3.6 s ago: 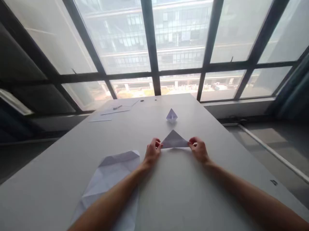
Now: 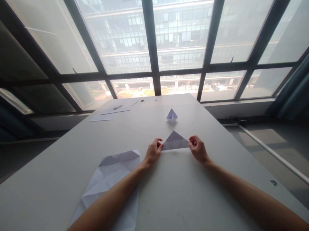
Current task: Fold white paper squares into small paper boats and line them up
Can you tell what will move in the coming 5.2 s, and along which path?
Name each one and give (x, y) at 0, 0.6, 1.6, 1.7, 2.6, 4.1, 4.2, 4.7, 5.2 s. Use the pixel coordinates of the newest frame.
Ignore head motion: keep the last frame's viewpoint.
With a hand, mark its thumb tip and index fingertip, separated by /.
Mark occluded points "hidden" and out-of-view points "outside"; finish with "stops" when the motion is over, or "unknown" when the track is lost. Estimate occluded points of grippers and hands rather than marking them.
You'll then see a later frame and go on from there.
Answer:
small folded white paper: (175, 142) (175, 147) (175, 153) (175, 155) (178, 150) (174, 148) stops
left hand: (163, 144)/(164, 142) (163, 150)/(165, 150) (171, 160)/(179, 149) (172, 160)/(178, 148) (174, 161)/(179, 149) (172, 156)/(169, 151) (172, 155)/(169, 150) (170, 153)/(167, 151) (168, 148)/(170, 144)
right hand: (190, 142)/(189, 141) (189, 145)/(188, 144) (180, 153)/(177, 145) (178, 156)/(175, 146) (184, 147)/(185, 136) (181, 153)/(179, 148) (181, 153)/(179, 148) (183, 151)/(179, 147) (185, 146)/(182, 139)

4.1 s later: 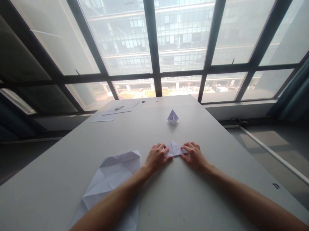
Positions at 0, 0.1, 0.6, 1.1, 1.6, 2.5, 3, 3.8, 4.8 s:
small folded white paper: (175, 150) (175, 149) (175, 148) (176, 148) (175, 152) (175, 156) stops
left hand: (173, 157)/(170, 152) (173, 156)/(170, 151) (171, 154)/(168, 153) (169, 149)/(171, 145) (167, 149)/(172, 147) (171, 158)/(174, 151) (172, 159)/(175, 147) (175, 162)/(175, 146) (176, 164)/(174, 146)
right hand: (182, 154)/(180, 149) (182, 154)/(180, 149) (183, 153)/(180, 148) (186, 147)/(183, 140) (184, 150)/(176, 147) (180, 158)/(174, 152) stops

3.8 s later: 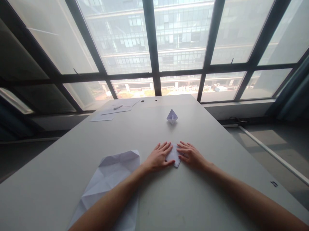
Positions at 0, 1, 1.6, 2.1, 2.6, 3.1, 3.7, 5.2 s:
left hand: (174, 162)/(174, 146) (176, 163)/(174, 145) (171, 154)/(172, 144) (171, 155)/(174, 154) (173, 159)/(170, 155) (174, 162)/(172, 155) (169, 153)/(172, 152) (168, 151)/(171, 151)
right hand: (180, 156)/(175, 150) (180, 157)/(175, 151) (178, 159)/(175, 151) (181, 155)/(177, 149) (181, 155)/(179, 152) (183, 151)/(179, 151) stops

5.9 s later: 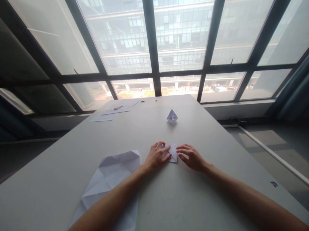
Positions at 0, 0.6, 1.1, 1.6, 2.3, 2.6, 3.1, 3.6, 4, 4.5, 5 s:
left hand: (170, 155)/(171, 147) (167, 148)/(165, 141) (167, 150)/(165, 141) (172, 159)/(172, 146) (171, 159)/(177, 156) (169, 153)/(170, 147) (170, 156)/(168, 150) (170, 156)/(168, 151) (170, 155)/(170, 151) (168, 152)/(169, 144) (168, 148)/(169, 146)
right hand: (179, 155)/(175, 154) (179, 157)/(174, 153) (180, 157)/(174, 153) (181, 156)/(176, 155) (179, 155)/(176, 152) (181, 152)/(182, 151) (182, 151)/(183, 148) (182, 152)/(183, 149) (182, 153)/(181, 148) (183, 150)/(180, 146) (184, 147)/(182, 144)

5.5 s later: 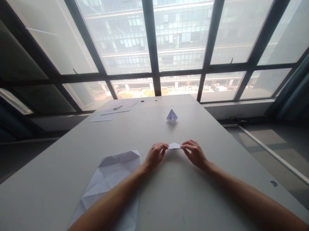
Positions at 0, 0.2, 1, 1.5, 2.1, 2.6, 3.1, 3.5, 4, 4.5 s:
small folded white paper: (174, 146) (174, 149) (174, 152) (175, 151) (175, 151) (175, 150) (174, 154) (173, 153) stops
left hand: (165, 150)/(170, 150) (163, 155)/(173, 147) (170, 156)/(176, 150) (170, 157)/(176, 149) (171, 157)/(176, 149) (171, 157)/(175, 149) (171, 157)/(176, 149) (173, 158)/(176, 149) (169, 157)/(175, 149) (174, 158)/(175, 149)
right hand: (184, 148)/(179, 149) (186, 153)/(178, 152) (177, 158)/(177, 145) (180, 153)/(180, 143) (180, 154)/(180, 143) (181, 154)/(182, 143) (177, 159)/(173, 147) (178, 158)/(175, 147) (181, 157)/(177, 151) (180, 156)/(177, 151)

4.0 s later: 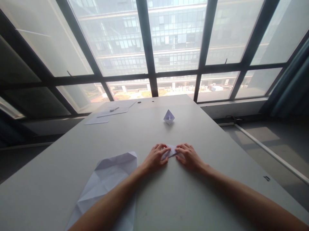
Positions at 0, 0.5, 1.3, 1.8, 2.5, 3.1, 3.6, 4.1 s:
left hand: (166, 158)/(172, 149) (171, 159)/(172, 149) (170, 156)/(170, 150) (169, 151)/(170, 143) (167, 150)/(170, 150) (172, 159)/(171, 153) (172, 160)/(173, 148) (172, 159)/(174, 148)
right hand: (177, 157)/(174, 151) (177, 157)/(174, 151) (178, 156)/(174, 148) (178, 151)/(178, 143) (179, 152)/(174, 152) (174, 158)/(174, 158) (174, 159)/(170, 151) (174, 158)/(170, 149)

